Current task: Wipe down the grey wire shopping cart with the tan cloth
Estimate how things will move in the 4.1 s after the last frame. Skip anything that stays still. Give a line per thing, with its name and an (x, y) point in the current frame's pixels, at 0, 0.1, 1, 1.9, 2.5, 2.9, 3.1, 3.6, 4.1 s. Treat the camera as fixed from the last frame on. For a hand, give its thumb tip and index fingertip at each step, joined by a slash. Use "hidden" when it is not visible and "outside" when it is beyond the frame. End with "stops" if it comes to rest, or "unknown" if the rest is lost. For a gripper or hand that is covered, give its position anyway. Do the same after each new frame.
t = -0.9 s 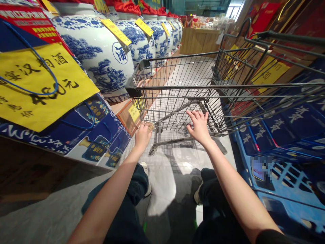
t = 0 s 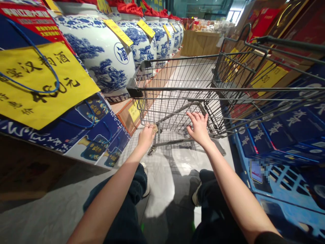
tan cloth: (153, 128) (154, 127) (159, 128) (163, 126) (166, 127) (169, 128) (168, 128) (170, 128) (174, 127)
left hand: (153, 133)/(154, 128) (154, 133)/(154, 128) (159, 132)/(159, 127) (163, 130)/(163, 125) (166, 131)/(166, 126) (168, 132)/(168, 126) (169, 131)/(168, 126) (169, 131)/(169, 126) (174, 132)/(174, 127)
right hand: (189, 126)/(184, 113) (190, 126)/(185, 114) (198, 128)/(186, 115) (197, 127)/(186, 115) (197, 128)/(186, 115) (194, 135)/(189, 137) (188, 138)/(183, 138) (183, 135)/(178, 133) (182, 135)/(179, 134)

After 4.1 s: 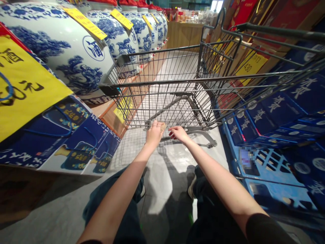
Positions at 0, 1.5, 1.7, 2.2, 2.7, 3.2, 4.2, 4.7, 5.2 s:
tan cloth: (162, 125) (168, 126) (168, 127) (168, 130) (173, 127) (173, 127) (180, 127) (181, 128) (187, 126)
left hand: (162, 130)/(161, 125) (153, 127)/(157, 120) (152, 127)/(157, 120) (160, 131)/(158, 121) (166, 133)/(170, 122) (165, 131)/(169, 123) (166, 131)/(169, 125) (169, 132)/(172, 123) (178, 129)/(181, 121)
right hand: (170, 132)/(167, 132) (162, 126)/(163, 127) (163, 125)/(165, 128) (165, 128)/(166, 129) (168, 126)/(168, 126) (170, 126)/(170, 127) (177, 126)/(177, 127) (180, 127)/(178, 126) (184, 126)/(184, 126)

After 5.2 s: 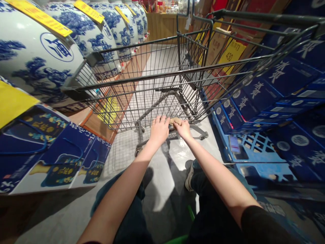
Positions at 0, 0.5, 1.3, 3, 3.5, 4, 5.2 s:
tan cloth: (176, 122) (176, 124) (175, 127) hidden (182, 126) (183, 126) (186, 126)
right hand: (173, 123)/(173, 122) (176, 124)/(180, 123) (174, 124)/(179, 125) unknown

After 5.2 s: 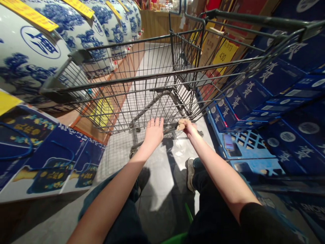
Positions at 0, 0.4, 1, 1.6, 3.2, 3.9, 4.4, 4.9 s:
tan cloth: (181, 125) (183, 122) (183, 122) (184, 124) (190, 120) (189, 120) (180, 121) (171, 121)
left hand: (161, 130)/(161, 118) (161, 130)/(161, 118) (161, 130)/(161, 118) (161, 130)/(161, 118) (161, 129)/(162, 118) (161, 130)/(162, 118) (157, 131)/(160, 122) (114, 126)/(117, 123)
right hand: (182, 121)/(183, 119) (183, 120)/(184, 119) (184, 120)/(187, 119) (186, 120)/(189, 119) (188, 119)/(190, 118) (186, 119)/(189, 118) (180, 120)/(182, 118) (175, 119)/(177, 119)

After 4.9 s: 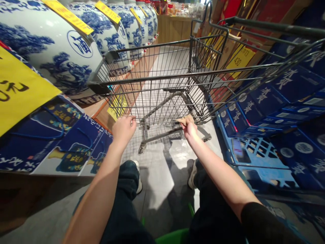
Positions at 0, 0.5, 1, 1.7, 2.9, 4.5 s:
tan cloth: (182, 121) (179, 119) (173, 120) hidden (165, 118) (155, 121)
left hand: (133, 120)/(134, 118) (138, 122)/(138, 116) (142, 125)/(141, 116) (146, 126)/(146, 117) (146, 127)/(149, 117) (151, 125)/(152, 118)
right hand: (186, 118)/(189, 119) (180, 119)/(183, 119) (174, 119)/(176, 117) unknown

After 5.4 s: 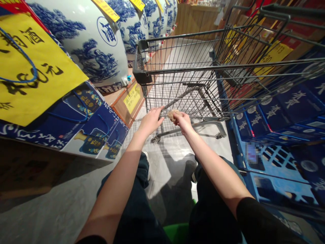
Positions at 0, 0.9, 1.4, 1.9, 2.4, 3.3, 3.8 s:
tan cloth: (174, 115) (165, 118) (154, 122) (155, 122) (158, 122) (163, 122) (163, 122)
grey wire shopping cart: (207, 76) (207, 76) (204, 76) stops
left hand: (163, 118)/(164, 107) (144, 114)/(152, 105) (148, 120)/(154, 108) (150, 122)/(153, 108) (149, 123)/(156, 116) (155, 122)/(157, 114) (153, 123)/(156, 114)
right hand: (171, 113)/(173, 113) (164, 114)/(166, 115) (154, 121)/(152, 118) (153, 121)/(152, 116) (157, 122)/(157, 118) (162, 121)/(162, 118) (164, 121)/(164, 118)

